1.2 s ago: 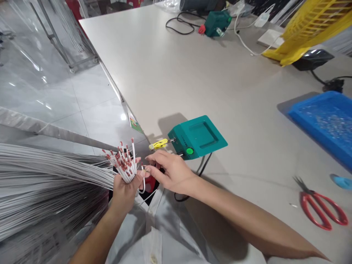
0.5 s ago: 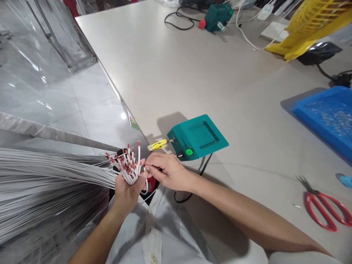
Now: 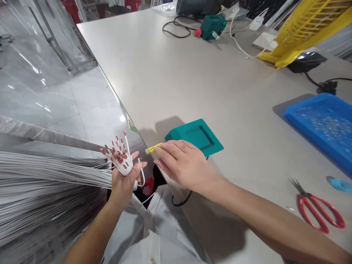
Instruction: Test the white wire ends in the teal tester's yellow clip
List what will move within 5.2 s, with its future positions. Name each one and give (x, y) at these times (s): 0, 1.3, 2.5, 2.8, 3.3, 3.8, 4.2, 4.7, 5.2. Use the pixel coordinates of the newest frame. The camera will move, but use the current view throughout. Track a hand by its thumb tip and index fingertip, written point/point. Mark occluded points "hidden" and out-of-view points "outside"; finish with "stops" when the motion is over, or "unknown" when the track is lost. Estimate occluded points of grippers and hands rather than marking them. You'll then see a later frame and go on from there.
bundle of white wires with red tips: (122, 161) (128, 156) (117, 164) (112, 170) (116, 173) (114, 173) (118, 171) (111, 172) (116, 173)
left hand: (141, 162)/(139, 153) (145, 157)/(140, 149) (136, 163)/(135, 162) (133, 174)/(130, 175) (135, 184)/(133, 183) (132, 179)/(132, 176) (137, 175)/(137, 177) (131, 171)/(131, 168) (137, 174)/(138, 177)
right hand: (158, 159)/(155, 151) (160, 146)/(160, 150) (147, 157)/(143, 150) (134, 173)/(131, 168) (133, 182)/(137, 182) (138, 173)/(135, 171) (137, 168)/(138, 175) (141, 173)/(130, 172) (139, 167)/(136, 173)

